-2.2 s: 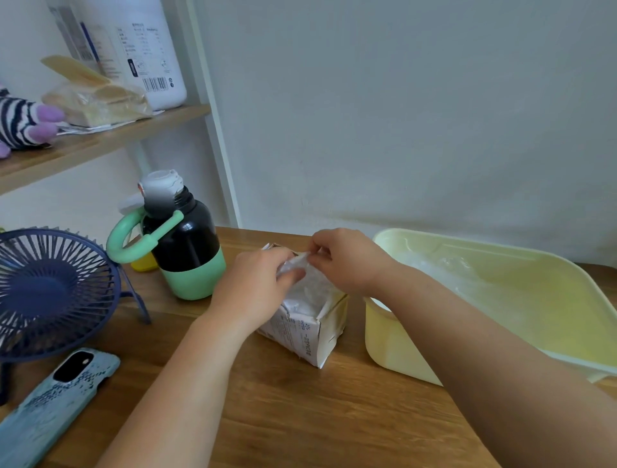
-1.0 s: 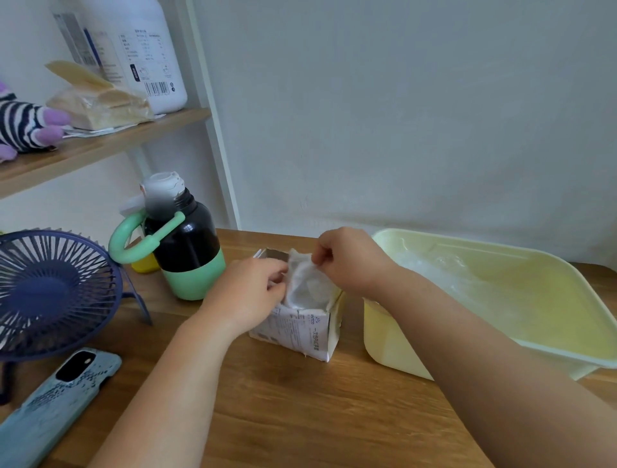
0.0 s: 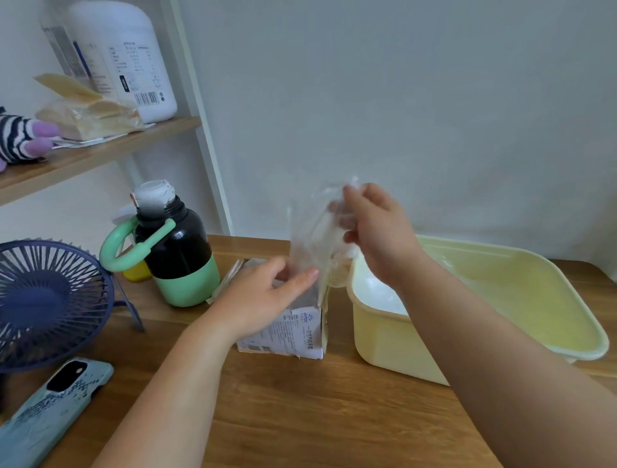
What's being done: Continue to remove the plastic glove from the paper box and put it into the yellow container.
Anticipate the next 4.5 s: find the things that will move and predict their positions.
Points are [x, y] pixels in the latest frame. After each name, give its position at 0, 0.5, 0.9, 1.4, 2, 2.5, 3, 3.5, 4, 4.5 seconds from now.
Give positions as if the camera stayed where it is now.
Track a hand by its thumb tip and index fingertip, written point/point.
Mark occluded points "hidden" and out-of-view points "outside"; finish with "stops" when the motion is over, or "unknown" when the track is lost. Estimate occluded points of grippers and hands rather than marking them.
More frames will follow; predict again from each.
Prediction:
white paper glove box: [282, 321] [285, 322] [285, 322] [285, 322] [285, 322] [285, 322] [285, 322] [281, 322] [277, 306] [277, 306]
clear plastic glove: [318, 232] [380, 215] [415, 264] [455, 292] [417, 276] [417, 276] [417, 276] [417, 276] [417, 276] hidden
clear plastic glove: hidden hidden hidden hidden hidden [295, 286] [284, 280] [302, 249] [389, 221] [461, 275]
left hand: [321, 267]/[307, 273] [317, 188]/[327, 188] [387, 193]/[378, 168] [432, 324]/[421, 295] [398, 236]/[411, 235] [290, 280]/[292, 279] [292, 255]/[296, 246] [314, 282]/[295, 255] [359, 207]/[375, 204] [462, 236]/[446, 225]
right hand: [338, 191]/[343, 206] [412, 186]/[436, 179] [450, 224]/[452, 206] [499, 292]/[487, 254] [427, 270]/[418, 251] [312, 257]/[295, 255] [290, 271]/[291, 264] [315, 225]/[337, 218] [419, 205]/[437, 166] [483, 222]/[489, 221]

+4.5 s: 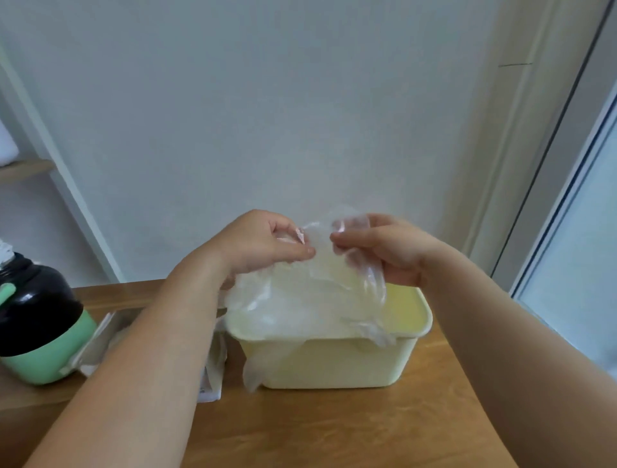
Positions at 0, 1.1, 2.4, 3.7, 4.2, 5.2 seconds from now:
clear plastic glove: [308, 290] [319, 300] [286, 292] hidden hidden hidden
clear plastic glove: hidden hidden [172, 322] [296, 270] [319, 298] [284, 304]
left hand: [317, 251]/[306, 243] [320, 325]/[303, 273] [163, 298]/[155, 277] [267, 242]/[244, 232] [321, 330]/[319, 301] [150, 310]/[161, 298]
right hand: [328, 237]/[333, 236] [355, 336]/[342, 309] [156, 311]/[165, 312] [356, 261]/[352, 252] [367, 291]/[346, 277] [196, 283]/[177, 280]

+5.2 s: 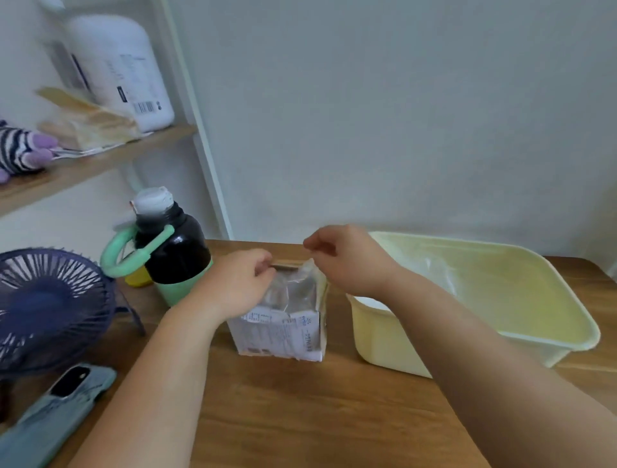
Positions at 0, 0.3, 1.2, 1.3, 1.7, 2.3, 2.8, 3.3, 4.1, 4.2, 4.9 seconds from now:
white paper glove box: [281, 323] [281, 323] [275, 326] [276, 326] [274, 312] [274, 312] [274, 312] [274, 312] [274, 312] [274, 312] [273, 325]
clear plastic glove: hidden [292, 289] [303, 248] [320, 230] [395, 204] [434, 269] [433, 287] [435, 284] [428, 271] stops
clear plastic glove: hidden hidden hidden hidden hidden hidden hidden hidden [288, 290] [291, 291] [285, 270]
left hand: [273, 267]/[279, 258] [280, 293]/[285, 297] [317, 293]/[312, 284] [324, 288]/[317, 280] [354, 199]/[361, 197] [425, 218]/[401, 180] [426, 321]/[426, 297] [432, 297]/[425, 282] [293, 296]/[279, 301] [289, 297]/[287, 291] [305, 291]/[297, 272]
right hand: [318, 249]/[299, 244] [306, 270]/[289, 268] [325, 203]/[327, 213] [350, 186]/[352, 199] [448, 192]/[459, 193] [495, 252]/[495, 239] [483, 267]/[448, 237] [451, 308]/[453, 280] [300, 274]/[282, 266] [302, 275]/[281, 265] [294, 260]/[296, 257]

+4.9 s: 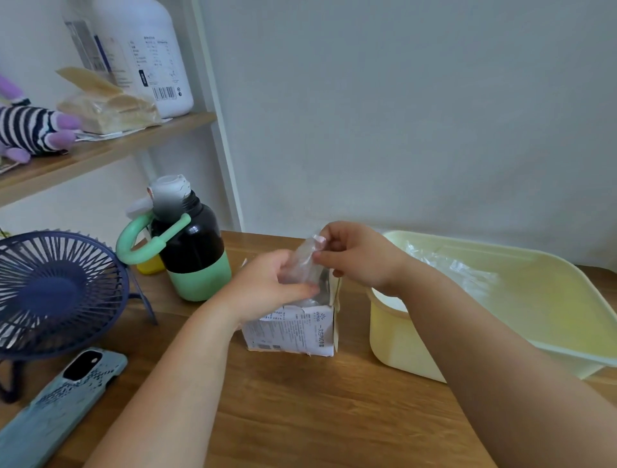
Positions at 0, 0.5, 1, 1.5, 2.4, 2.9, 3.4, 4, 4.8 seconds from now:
white paper glove box: [291, 321] [294, 316] [294, 316] [295, 319] [310, 312] stops
clear plastic glove: [304, 265] [312, 265] [311, 267] [335, 245] [455, 239] [468, 282] [452, 289] [463, 265] [463, 265]
clear plastic glove: hidden hidden hidden hidden hidden hidden hidden [323, 268] [305, 270]
left hand: [324, 288]/[315, 268] [311, 248]/[318, 252] [264, 244]/[256, 223] [312, 231]/[316, 261] [426, 186]/[446, 195] [496, 269]/[484, 240] [432, 328]/[443, 304] [313, 246]/[310, 240] [300, 255]/[291, 259]
right hand: [314, 256]/[316, 253] [331, 236]/[333, 234] [333, 235]/[330, 241] [368, 189]/[362, 187] [521, 243]/[530, 239] [532, 273]/[522, 235] [483, 343]/[473, 316] [354, 238]/[340, 231] [308, 267]/[306, 237]

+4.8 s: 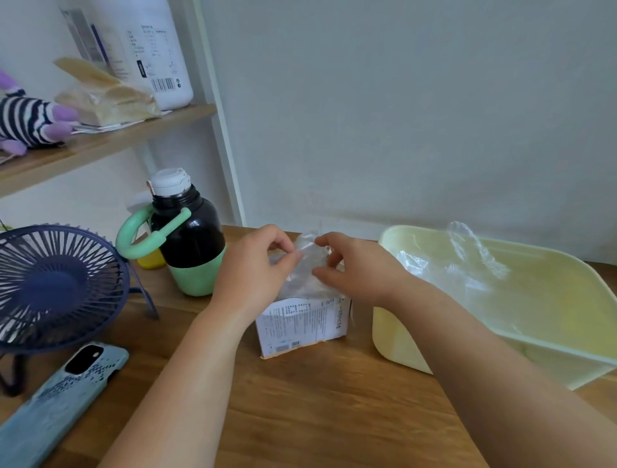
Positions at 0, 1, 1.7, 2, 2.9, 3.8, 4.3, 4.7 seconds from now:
clear plastic glove: [307, 265] [379, 198] [492, 248] [480, 273] [470, 290] [458, 270] stops
left hand: [301, 250]/[293, 254] [380, 230]/[374, 218] [456, 222]/[489, 219] [430, 232]/[404, 202] [450, 331]/[455, 312] [298, 266]/[304, 252] [311, 261]/[315, 257] [316, 274]/[307, 256]
right hand: [310, 262]/[308, 232] [430, 161]/[421, 177] [615, 152]/[536, 183] [537, 248]/[543, 225] [499, 351]/[489, 334] [328, 256]/[314, 243] [304, 278]/[299, 245] [311, 251]/[313, 259]

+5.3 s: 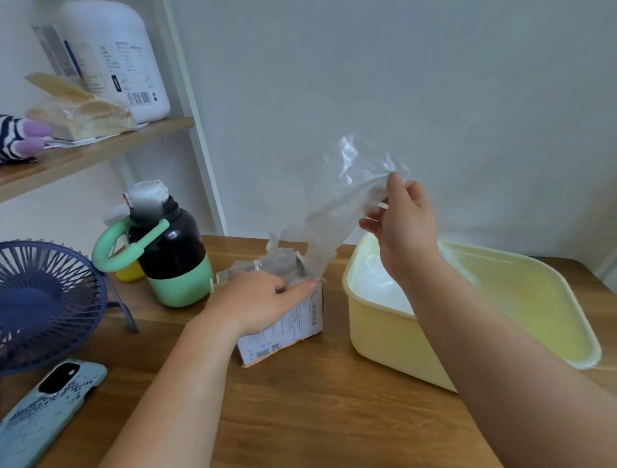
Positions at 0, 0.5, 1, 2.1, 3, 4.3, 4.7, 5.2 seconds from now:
white paper glove box: [280, 321] [301, 314] [301, 314] [301, 314] [301, 314] [278, 324] [280, 323] [274, 309]
clear plastic glove: [337, 198] [390, 198] [464, 276] [440, 286] [434, 261] stops
clear plastic glove: hidden hidden hidden hidden [285, 263] [290, 254] [342, 190] [396, 224]
left hand: [319, 280]/[275, 312] [375, 220]/[386, 208] [439, 233]/[462, 246] [415, 324]/[420, 304] [281, 261]/[274, 242] [324, 286]/[307, 277] [331, 286]/[297, 299] [393, 198]/[406, 216]
right hand: [393, 174]/[387, 191] [425, 196]/[420, 205] [476, 242]/[437, 239] [457, 337]/[456, 313] [317, 250]/[309, 241] [303, 227]/[299, 242] [396, 162]/[393, 192] [457, 182]/[453, 205]

